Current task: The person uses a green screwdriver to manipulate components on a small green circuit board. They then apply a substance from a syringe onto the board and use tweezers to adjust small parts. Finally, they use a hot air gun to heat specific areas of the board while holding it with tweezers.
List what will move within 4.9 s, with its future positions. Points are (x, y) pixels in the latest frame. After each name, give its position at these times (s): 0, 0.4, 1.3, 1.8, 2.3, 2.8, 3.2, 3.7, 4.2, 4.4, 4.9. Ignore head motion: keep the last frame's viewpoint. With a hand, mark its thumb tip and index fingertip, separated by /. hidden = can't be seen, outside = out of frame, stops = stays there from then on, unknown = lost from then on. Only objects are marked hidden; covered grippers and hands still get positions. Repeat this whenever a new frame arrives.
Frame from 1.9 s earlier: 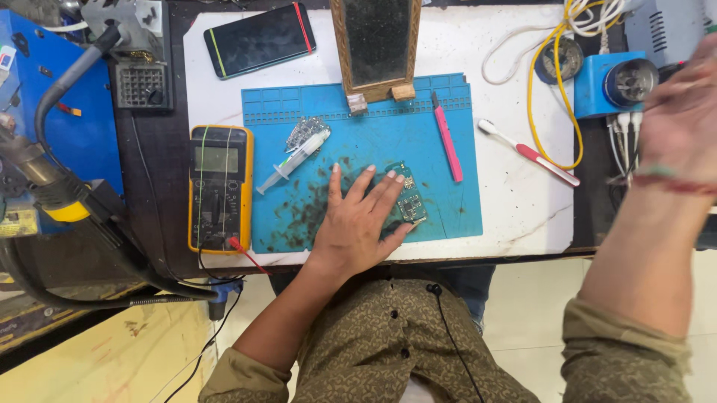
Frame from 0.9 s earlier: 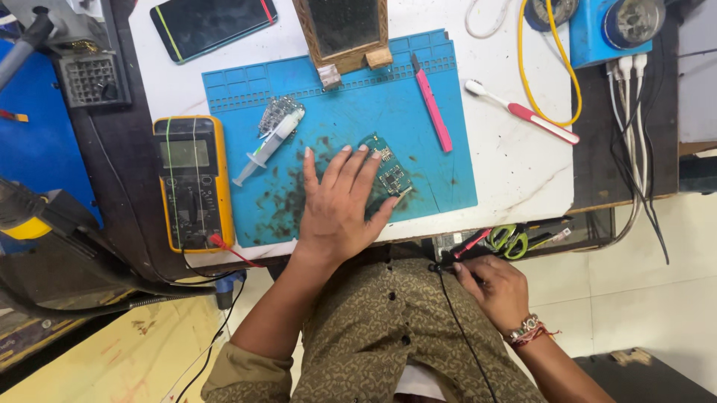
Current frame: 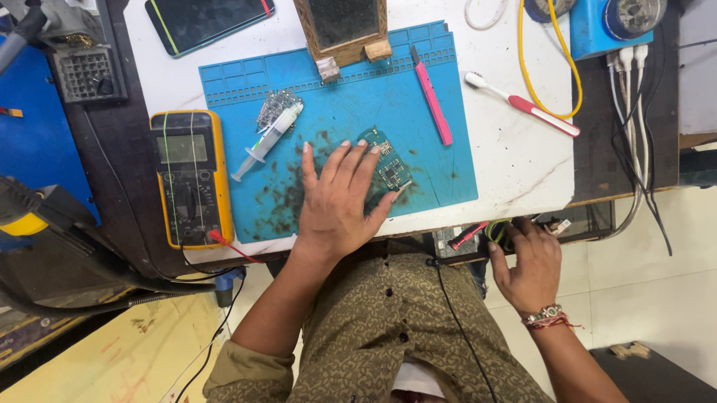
metal tweezers: hidden hidden hidden hidden hidden hidden hidden (541, 221) (524, 244) (523, 235) (535, 220)
left hand: (391, 195)/(373, 149) (393, 195)/(375, 151) (392, 194)/(375, 152) (391, 195)/(376, 153) (392, 196)/(376, 156) (391, 196)/(375, 154) (391, 197)/(374, 157) (391, 197)/(374, 157) (392, 197)/(375, 155) (392, 199)/(374, 156) (394, 203)/(363, 137)
right hand: (494, 244)/(509, 226) (501, 241)/(512, 225) (512, 218)/(537, 208) (516, 208)/(533, 207) (527, 202)/(534, 204) (528, 201)/(526, 200) (540, 197)/(536, 198) (552, 217)/(546, 220) (522, 253)/(516, 252) (520, 242)/(513, 240) (512, 231)/(518, 227)

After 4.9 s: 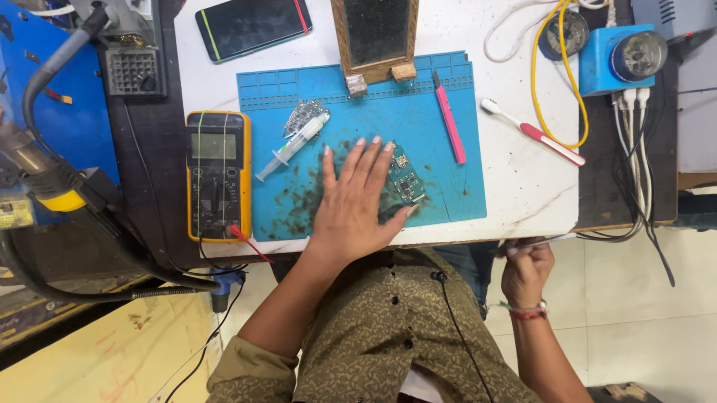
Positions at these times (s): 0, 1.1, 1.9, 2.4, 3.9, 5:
metal tweezers: (536, 241) (493, 211) (476, 204) (476, 206) (471, 196) (443, 202)
white syringe with green label: (295, 144) (346, 175) (380, 188) (381, 189) (315, 129) (304, 129)
left hand: (408, 211)/(385, 147) (352, 180)/(344, 162) (382, 197)/(379, 176) (380, 198)/(379, 176) (316, 147)/(310, 122) (396, 200)/(374, 157)
right hand: (514, 250)/(519, 246) (472, 209)/(479, 195) (453, 195)/(456, 187) (450, 196)/(454, 191) (453, 193)/(457, 180) (431, 195)/(432, 187)

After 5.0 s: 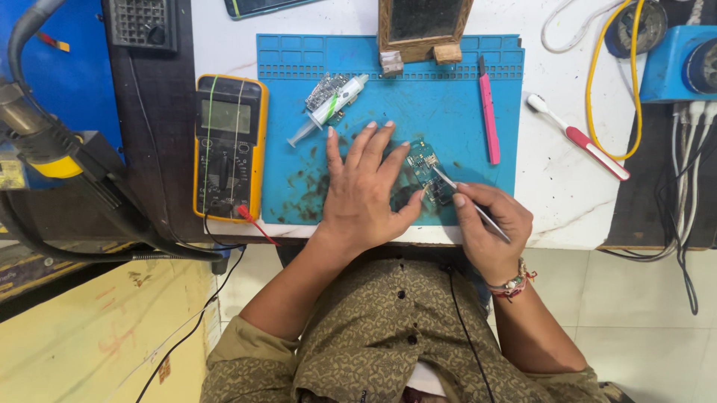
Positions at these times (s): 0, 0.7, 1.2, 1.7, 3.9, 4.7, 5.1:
metal tweezers: (470, 204) (457, 207) (453, 208) stops
right hand: (459, 195)/(460, 186) (446, 199)/(448, 190) (443, 201)/(445, 192) stops

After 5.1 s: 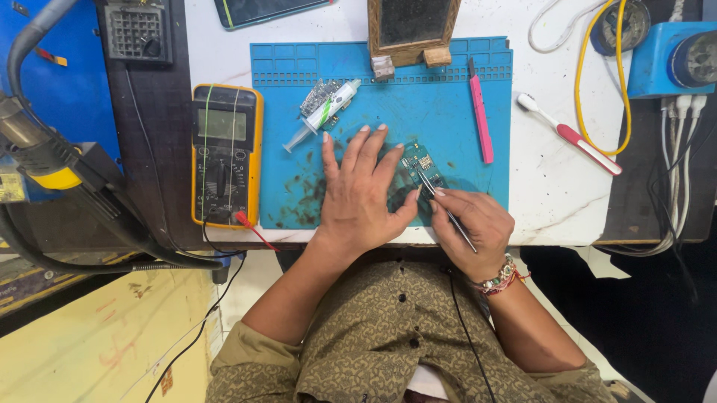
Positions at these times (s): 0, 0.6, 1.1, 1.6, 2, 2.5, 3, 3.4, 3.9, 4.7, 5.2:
metal tweezers: (447, 210) (448, 212) (446, 211) (461, 145) (461, 145) (461, 145) (461, 145) (461, 145) (461, 145) (514, 133) (507, 189)
right hand: (436, 204)/(439, 194) (437, 204)/(438, 196) (437, 205)/(438, 195) (436, 241)/(454, 194) (551, 342)/(535, 335) (655, 224)/(667, 215) (589, 213)/(599, 208) (565, 192)/(577, 194) (476, 168)/(495, 172) (521, 164)/(527, 171) (480, 170)/(487, 163)

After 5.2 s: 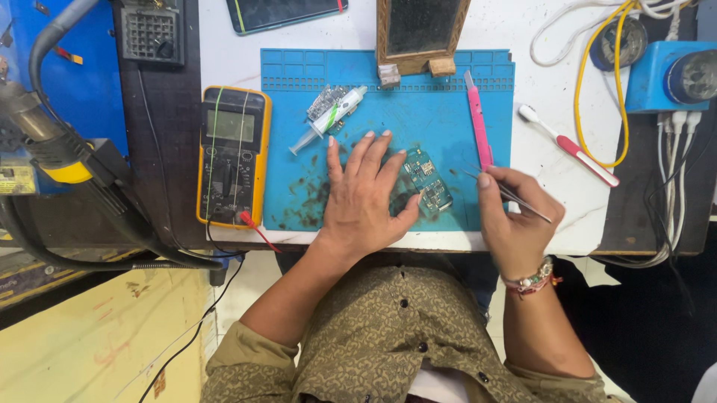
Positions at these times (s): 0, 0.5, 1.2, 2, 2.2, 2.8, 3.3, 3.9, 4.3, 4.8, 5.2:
metal tweezers: (507, 195) (465, 205) (459, 204) (457, 205) (458, 205) (458, 207) (459, 207) stops
right hand: (482, 176)/(489, 169) (446, 194)/(449, 185) (443, 194)/(446, 185) (441, 196)/(444, 187) (441, 196)/(444, 187) (441, 196)/(443, 188) (443, 194)/(446, 186) stops

